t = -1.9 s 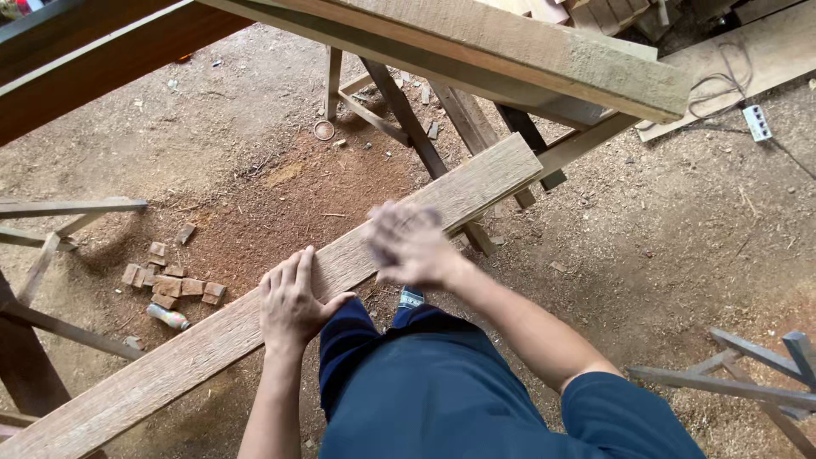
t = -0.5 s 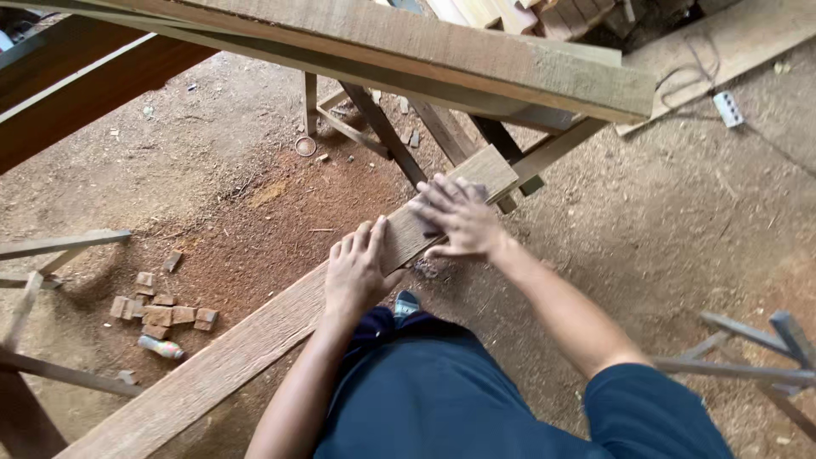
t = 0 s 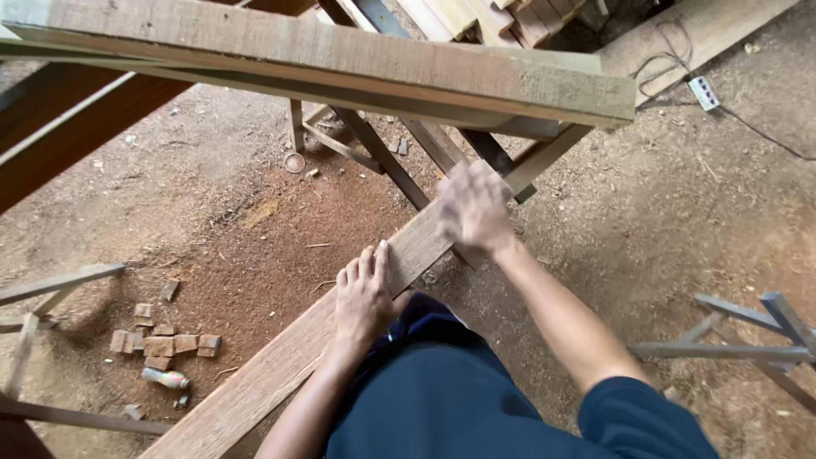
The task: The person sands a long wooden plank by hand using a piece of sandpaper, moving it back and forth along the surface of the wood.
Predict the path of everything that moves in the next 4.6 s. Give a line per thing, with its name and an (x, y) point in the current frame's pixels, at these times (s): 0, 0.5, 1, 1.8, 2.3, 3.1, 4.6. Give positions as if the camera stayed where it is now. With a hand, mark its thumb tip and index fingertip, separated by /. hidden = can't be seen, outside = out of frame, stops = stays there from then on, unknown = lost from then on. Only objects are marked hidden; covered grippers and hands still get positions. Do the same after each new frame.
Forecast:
purple-gray sandpaper piece: (467, 204) (484, 196) (440, 224) (459, 183) (460, 185) (425, 182) (348, 290)
long wooden plank: (291, 360) (283, 354) (281, 363) (260, 366) (238, 385) (272, 325) (237, 389)
left hand: (413, 295)/(379, 242) (432, 280)/(376, 229) (435, 269)/(387, 223) (418, 281)/(358, 234) (417, 291)/(352, 234) (306, 346)/(256, 298) (291, 401)/(220, 343)
right hand: (437, 232)/(438, 190) (454, 233)/(449, 190) (430, 270)/(411, 215) (433, 231)/(431, 174) (432, 223)/(432, 173) (389, 213)/(404, 169) (313, 327)/(324, 285)

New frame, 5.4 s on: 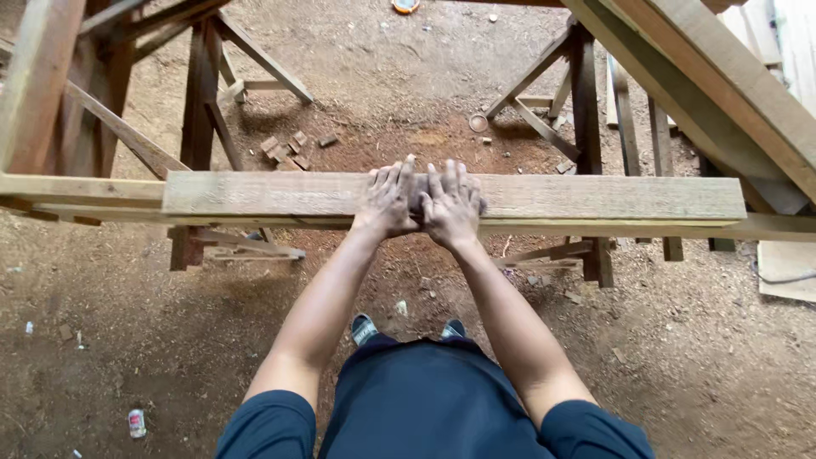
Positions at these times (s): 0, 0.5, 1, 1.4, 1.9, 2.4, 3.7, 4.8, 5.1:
purple-gray sandpaper piece: (442, 193) (438, 192) (479, 195) (417, 187) (351, 196) (385, 189) (463, 190) (293, 195) (377, 193)
long wooden plank: (453, 196) (443, 194) (449, 196) (437, 194) (435, 199) (452, 196) (419, 198) (427, 201) (412, 205)
left hand: (424, 224)/(406, 159) (373, 229)/(343, 159) (333, 188)/(302, 178) (311, 175)/(302, 177) (311, 181)/(307, 182) (312, 179)/(309, 179) (232, 165)/(213, 168) (236, 175)/(241, 179) (223, 172)/(223, 164)
right hand: (426, 198)/(436, 169) (412, 188)/(422, 162) (439, 173)/(477, 153) (394, 180)/(412, 166) (337, 190)/(342, 160) (368, 194)/(383, 182) (436, 185)/(448, 168) (262, 198)/(272, 166) (334, 177)/(358, 155)

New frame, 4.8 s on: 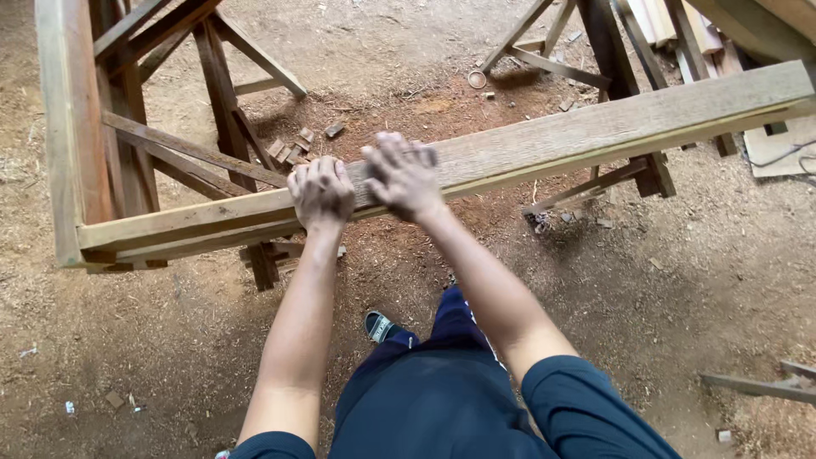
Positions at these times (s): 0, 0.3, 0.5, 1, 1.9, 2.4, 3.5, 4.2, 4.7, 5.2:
purple-gray sandpaper piece: (400, 171) (482, 149) (372, 171) (437, 152) (412, 179) (419, 172) (530, 129) (472, 148) (564, 127) (672, 109)
long wooden plank: (548, 142) (542, 146) (542, 147) (533, 141) (551, 140) (554, 136) (557, 131) (539, 136) (532, 136) (551, 138)
left hand: (339, 163)/(336, 169) (325, 162)/(317, 156) (312, 166)/(313, 165) (310, 164)/(323, 173) (323, 162)/(330, 171) (347, 150)/(338, 152) (444, 125)/(428, 138) (442, 124)/(433, 135) (469, 145)/(437, 132) (482, 128)/(464, 125)
right hand: (372, 180)/(371, 146) (436, 143)/(450, 117) (352, 165)/(354, 148) (405, 146)/(413, 158) (396, 188)/(395, 156) (397, 183)/(399, 146) (509, 127)/(515, 97) (455, 155)/(458, 122) (542, 122)/(554, 91) (647, 94)/(663, 72)

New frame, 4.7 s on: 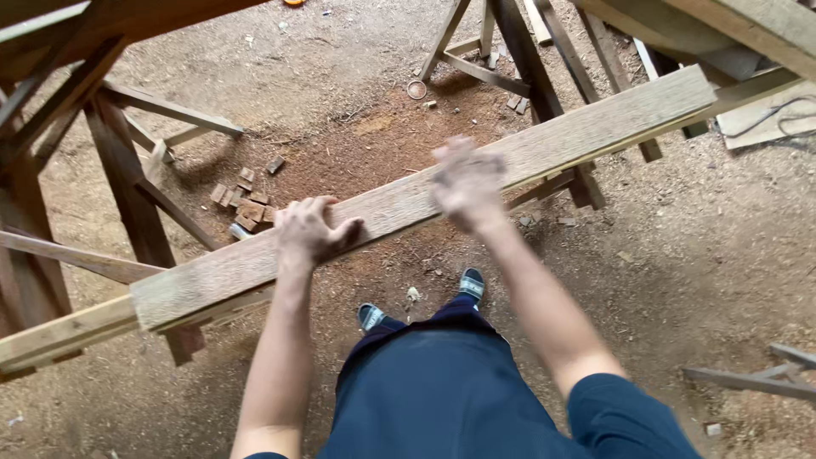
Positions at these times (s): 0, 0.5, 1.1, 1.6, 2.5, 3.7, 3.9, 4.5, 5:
purple-gray sandpaper piece: (467, 179) (581, 145) (600, 121) (551, 146) (445, 187) (465, 183) (409, 205) (413, 201) (514, 162)
long wooden plank: (433, 194) (462, 185) (450, 187) (431, 198) (431, 198) (421, 202) (422, 200) (432, 198) (434, 197)
left hand: (362, 220)/(332, 205) (378, 194)/(363, 190) (435, 182)/(413, 178) (385, 187)/(365, 179) (356, 188)/(355, 200) (414, 244)/(372, 191) (403, 232)/(368, 185) (396, 234)/(365, 188) (407, 246)/(367, 192)
right hand: (442, 177)/(451, 141) (550, 133)/(567, 104) (573, 113)/(589, 81) (523, 143)/(548, 112) (420, 182)/(433, 147) (429, 184)/(441, 151) (391, 217)/(389, 179) (399, 218)/(396, 176) (480, 163)/(499, 122)

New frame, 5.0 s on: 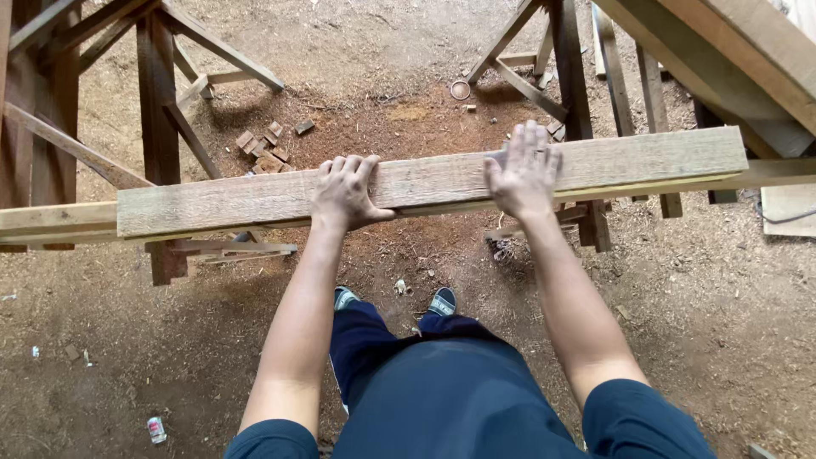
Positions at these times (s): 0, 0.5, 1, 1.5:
purple-gray sandpaper piece: (519, 166) (521, 171) (411, 180) (499, 168)
right hand: (485, 157)/(515, 123) (492, 164)/(511, 142) (390, 182)/(402, 144) (472, 156)/(489, 147)

